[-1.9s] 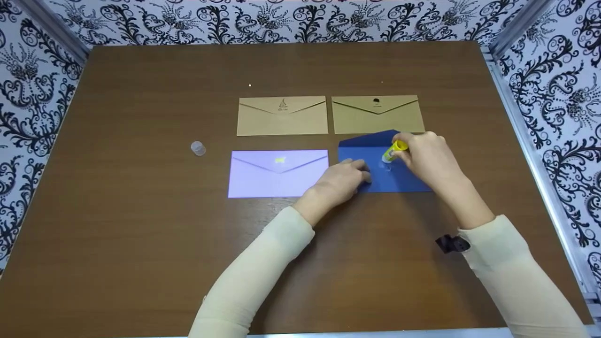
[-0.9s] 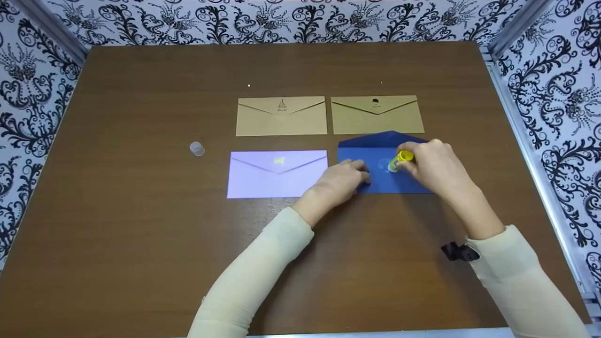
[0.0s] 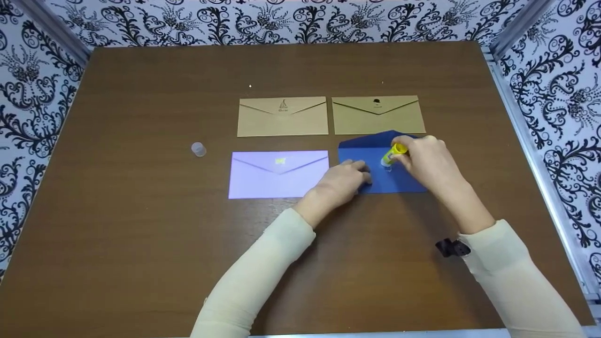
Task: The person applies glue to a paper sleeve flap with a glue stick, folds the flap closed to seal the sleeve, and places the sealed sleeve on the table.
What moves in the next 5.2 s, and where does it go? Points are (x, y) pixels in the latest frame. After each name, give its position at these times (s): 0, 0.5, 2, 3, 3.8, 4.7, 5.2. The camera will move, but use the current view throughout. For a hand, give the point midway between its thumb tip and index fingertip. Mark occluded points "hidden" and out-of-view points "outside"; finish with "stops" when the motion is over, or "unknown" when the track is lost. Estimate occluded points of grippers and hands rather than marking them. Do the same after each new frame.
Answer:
yellow glue stick: (393, 154) (404, 155) (432, 151) (443, 147) (439, 149) (430, 149) (424, 144)
left hand: (365, 187) (366, 187) (370, 163) (380, 174) stops
right hand: (395, 154) (406, 155) (439, 150) (453, 146) (448, 148) (439, 147) (433, 143)

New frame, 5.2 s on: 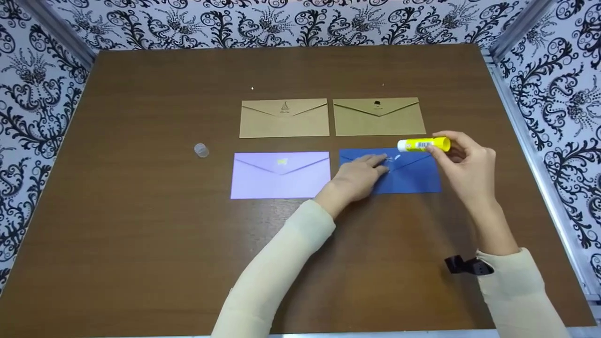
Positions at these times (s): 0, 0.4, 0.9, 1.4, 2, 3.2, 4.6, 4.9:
yellow glue stick: (424, 145) (410, 140) (384, 137) (357, 141) (339, 146) (333, 152) (330, 156) (330, 157)
left hand: (384, 173) (370, 172) (367, 173) (352, 149) (341, 145) (333, 150) (331, 155) (332, 156)
right hand: (433, 144) (420, 140) (396, 137) (372, 145) (358, 151) (350, 165) stops

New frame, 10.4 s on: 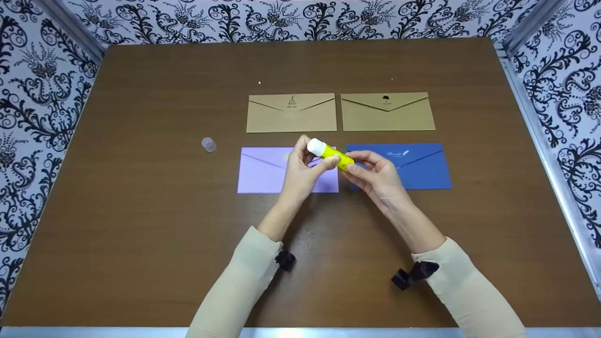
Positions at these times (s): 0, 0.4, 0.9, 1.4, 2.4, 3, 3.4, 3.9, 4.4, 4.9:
yellow glue stick: (331, 154) (334, 154) (331, 154) (333, 154) (331, 155) (335, 157) (343, 157) (342, 158) (341, 155) (341, 152)
translucent glue stick cap: (208, 144) (208, 144) (208, 144) (208, 144) (208, 144) (208, 144) (209, 145) (210, 146) (255, 140) (301, 146)
left hand: (332, 156) (336, 154) (332, 157) (334, 155) (332, 158) (328, 161) (252, 141) (212, 147) (253, 141) (299, 148)
right hand: (350, 163) (354, 161) (352, 162) (352, 161) (353, 159) (355, 161) (360, 159) stops

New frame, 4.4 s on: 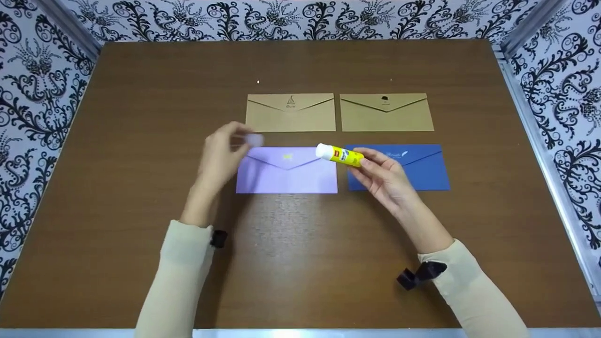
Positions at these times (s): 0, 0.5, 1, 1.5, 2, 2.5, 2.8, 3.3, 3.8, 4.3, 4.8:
yellow glue stick: (340, 156) (340, 152) (340, 154) (340, 156) (340, 164) (333, 164) (338, 164) (364, 153) (422, 123) (453, 124) (458, 131)
translucent glue stick cap: (254, 140) (301, 146) (312, 148) (315, 150) (319, 157) (312, 159) (319, 157) (357, 145) (430, 110) (466, 115) (469, 122)
left hand: (251, 141) (298, 148) (310, 151) (315, 153) (319, 159) (313, 161) (323, 160) (330, 164) (321, 169) (315, 171) (311, 171)
right hand: (361, 159) (361, 158) (362, 158) (361, 159) (353, 168) (347, 168) (346, 170) (366, 160) (420, 128) (449, 126) (459, 133)

